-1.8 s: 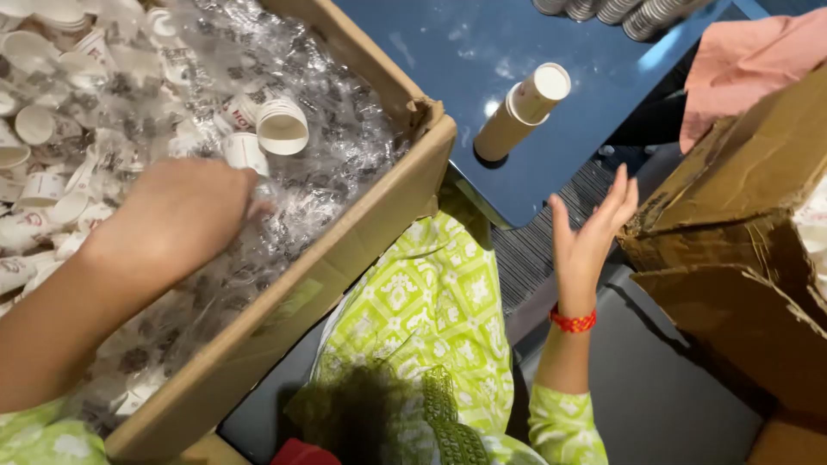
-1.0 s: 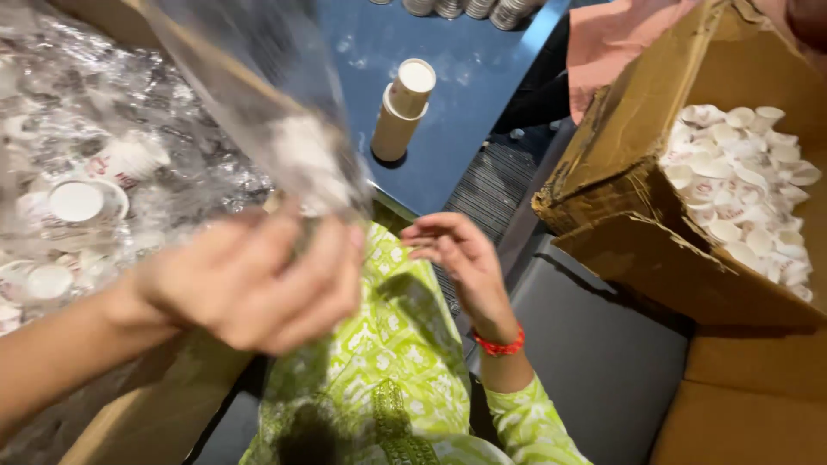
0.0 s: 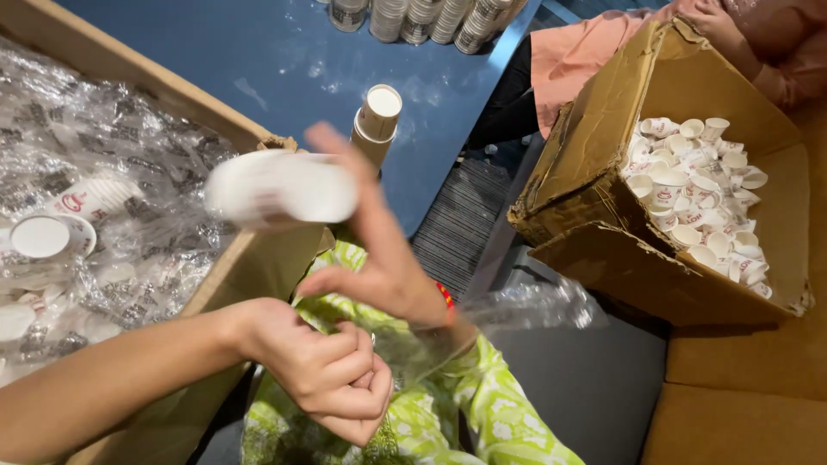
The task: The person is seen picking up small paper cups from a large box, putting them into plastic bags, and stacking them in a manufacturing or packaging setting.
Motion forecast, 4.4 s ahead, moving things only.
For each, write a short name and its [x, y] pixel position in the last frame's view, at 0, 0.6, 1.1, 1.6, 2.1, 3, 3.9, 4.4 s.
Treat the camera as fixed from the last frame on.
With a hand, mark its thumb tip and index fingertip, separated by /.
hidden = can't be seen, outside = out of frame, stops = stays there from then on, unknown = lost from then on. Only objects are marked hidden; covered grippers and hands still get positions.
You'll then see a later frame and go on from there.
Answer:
tall stack of paper cups: [375, 127] [375, 127] [375, 127] [375, 127] [375, 127] [379, 169] [386, 263] [427, 284]
clear plastic sleeve: [485, 320] [422, 361] [472, 301] [360, 303] [334, 82] [384, 185] [382, 252] [424, 266]
few nested white paper cups: [278, 190] [34, 192] stops
left hand: [370, 366]/[370, 380] [372, 307]/[386, 302] [377, 231]/[395, 233] [372, 222]/[369, 214] [350, 108]/[365, 110] [343, 147]/[345, 145] [402, 176]/[413, 146] [378, 277]/[425, 198]
right hand: [319, 270]/[325, 155] [396, 287]/[373, 278] [420, 221]/[417, 215] [409, 223]/[389, 214] [412, 106]/[409, 117] [401, 151]/[400, 138] [394, 243]/[390, 231] [444, 222]/[444, 219]

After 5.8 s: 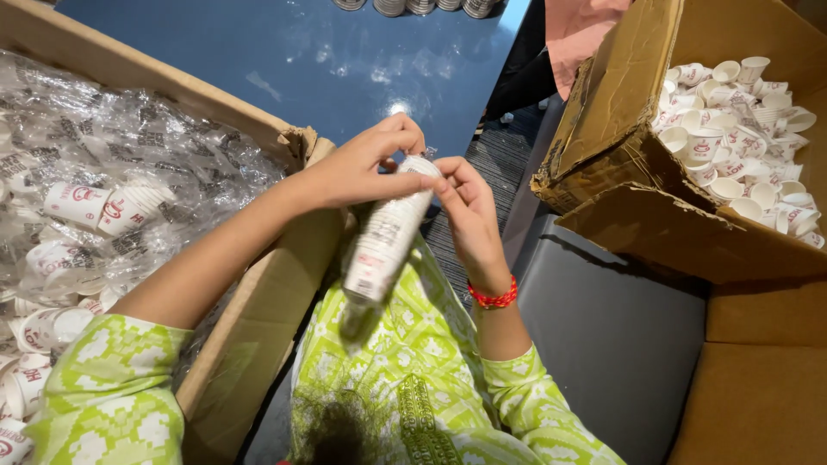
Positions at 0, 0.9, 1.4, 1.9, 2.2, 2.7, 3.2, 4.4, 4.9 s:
tall stack of paper cups: [390, 230] [440, 210] [427, 126] outside outside outside [415, 2] stops
clear plastic sleeve: [386, 239] [442, 216] [424, 127] outside outside outside [415, 2] stops
short stack of paper cups: hidden hidden hidden hidden hidden hidden hidden [111, 97] [350, 146]
left hand: [429, 191]/[416, 164] [412, 141]/[409, 154] [387, 99]/[383, 106] [387, 98]/[384, 109] [384, 97]/[383, 106] [387, 120]/[374, 112] [214, 94]/[231, 95] [90, 104]/[123, 68] [358, 164]/[345, 120]
right hand: [436, 179]/[427, 173] [390, 187]/[427, 138] [399, 161]/[425, 131] [418, 40]/[449, 28] [435, 20]/outside [434, 34]/[469, 8] [433, 38]/[472, 6] [428, 56]/[463, 30] [356, 191]/[359, 141]

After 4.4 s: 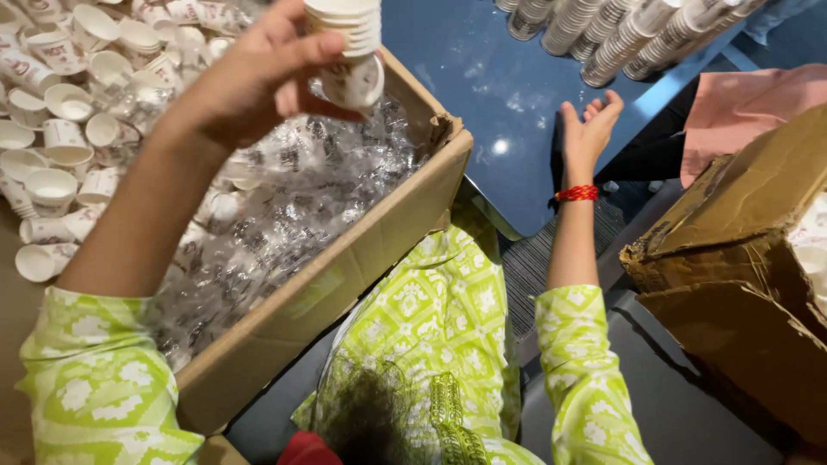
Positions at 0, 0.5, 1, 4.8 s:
short stack of paper cups: [346, 45] [500, 151] [535, 162] [520, 151]
left hand: [339, 44]/[359, 27] [498, 169]/[498, 129] [483, 175]/[470, 128] outside
right hand: [566, 104]/[609, 91] [472, 195]/[491, 153] [525, 178]/[546, 161] [533, 198]/[577, 182]

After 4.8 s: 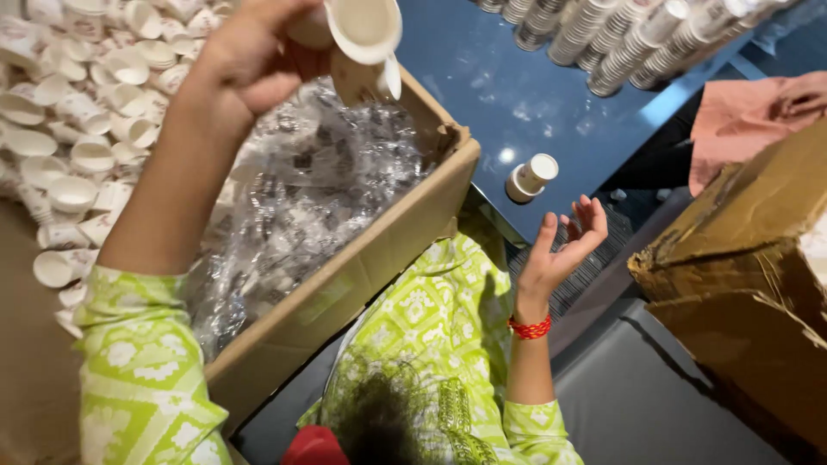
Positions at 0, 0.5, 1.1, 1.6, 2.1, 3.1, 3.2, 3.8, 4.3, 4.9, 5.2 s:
bunch of white paper cups: [355, 41] [461, 197] [490, 223] [481, 221] [444, 200] [459, 234] [459, 240] [470, 234] [472, 241] [475, 235] [490, 234]
left hand: [352, 11]/outside [476, 207]/[473, 167] [470, 229]/[448, 220] [467, 214]/[478, 165] [441, 159]/[419, 129] [475, 252]/[470, 187] [476, 263]/[470, 201] [471, 254]/[480, 218] [477, 263]/[470, 211] [474, 259]/[471, 230] [477, 249]/[477, 230]
right hand: [539, 214]/[584, 199] [485, 236]/[499, 201] [518, 240]/[503, 225] [505, 246]/[511, 219] [478, 247]/[500, 205] [428, 283]/[421, 257] [422, 291]/[412, 266] [444, 264]/[453, 228] [434, 263]/[441, 240] [436, 270]/[448, 236] [473, 253]/[486, 220]

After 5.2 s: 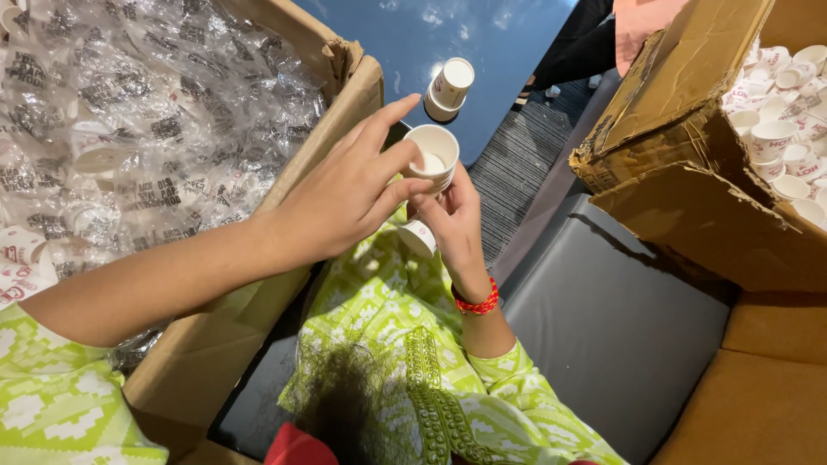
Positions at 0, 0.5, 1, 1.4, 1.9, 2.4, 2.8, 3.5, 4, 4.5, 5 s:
bunch of white paper cups: [429, 168] [510, 91] [478, 71] [453, 71] [455, 82] [455, 83] [455, 83] [470, 79] [479, 79] stops
left hand: [418, 188]/[413, 166] [417, 164]/[406, 108] [417, 165]/[409, 131] [416, 166]/[408, 136] [416, 170]/[405, 138] [416, 168]/[405, 139] [411, 168]/[402, 138] [410, 172]/[403, 152] [274, 8]/outside outside [201, 80]/[197, 35]
right hand: [416, 193]/[423, 154] [510, 115]/[536, 79] [505, 89]/[502, 44] [476, 45]/[468, 34] [471, 63]/[459, 52] unknown

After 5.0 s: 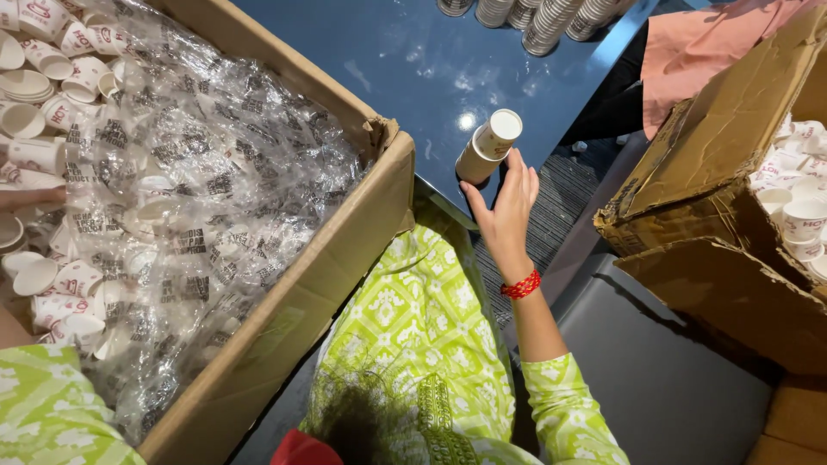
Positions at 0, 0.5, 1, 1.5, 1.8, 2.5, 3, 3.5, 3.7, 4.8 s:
short stack of paper cups: hidden hidden [416, 179] [478, 227] [550, 133] [510, 122] stops
white paper cup with red print: hidden hidden [362, 197] [414, 238] [413, 222] [419, 230] [432, 250] [533, 201] [588, 127] [509, 108]
white paper cup with red print: hidden hidden [348, 207] [400, 249] [402, 247] [397, 245] [405, 257] [412, 233] [414, 228] [418, 216]
left hand: [260, 141]/[260, 105] [341, 146]/[334, 53] [403, 228]/[397, 138] [417, 261]/[429, 208] [414, 256]/[428, 226] [415, 255]/[427, 203] [424, 277]/[445, 205] [436, 247]/[444, 217] [441, 258]/[432, 235] [435, 240]/[424, 212]
right hand: [463, 184]/[511, 148] [466, 185]/[508, 151] [494, 249]/[525, 193] [466, 241]/[497, 190] [502, 142]/[579, 128] [459, 219]/[511, 189] [437, 267]/[428, 238] [567, 194]/[534, 174] [576, 133]/[596, 105] [464, 172]/[503, 138]

